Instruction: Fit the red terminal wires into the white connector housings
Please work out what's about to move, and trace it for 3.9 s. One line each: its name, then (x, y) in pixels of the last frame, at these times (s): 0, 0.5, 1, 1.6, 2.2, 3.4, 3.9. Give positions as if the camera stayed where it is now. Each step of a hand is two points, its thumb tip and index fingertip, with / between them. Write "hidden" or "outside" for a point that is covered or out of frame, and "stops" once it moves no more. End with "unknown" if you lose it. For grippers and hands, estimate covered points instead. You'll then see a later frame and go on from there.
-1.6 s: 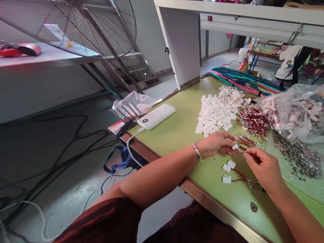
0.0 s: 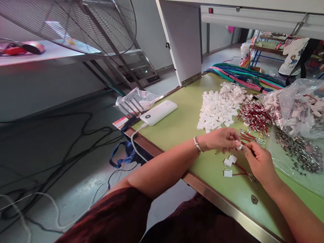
white connector housing: (239, 146) (233, 158) stops
red terminal wire: (246, 147) (243, 168) stops
white connector housing: hidden (218, 141) (232, 135) (236, 139) (238, 142) (239, 146) (233, 156)
red terminal wire: hidden hidden (245, 140) (242, 145) (245, 147) (243, 148) (242, 167)
left hand: (241, 144)/(237, 141) (216, 144)/(218, 142) (232, 135)/(234, 135) (237, 138)/(238, 136) (239, 142)/(241, 140) (244, 145)/(241, 144) (221, 128)/(217, 127)
right hand: (244, 148)/(245, 154) (246, 143)/(245, 145) (248, 142)/(248, 145) (243, 147)/(243, 153) (244, 148)/(247, 153) (243, 148)/(243, 155) (245, 146)/(246, 148)

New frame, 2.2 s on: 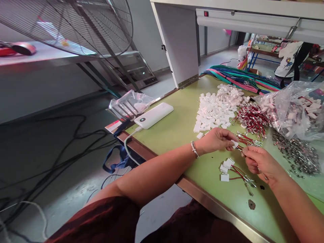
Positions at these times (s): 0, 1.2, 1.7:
white connector housing: (235, 144) (236, 149) (230, 160)
red terminal wire: (241, 150) (240, 151) (239, 170)
left hand: (235, 145)/(237, 143) (240, 148)/(238, 147) (218, 131)/(214, 130)

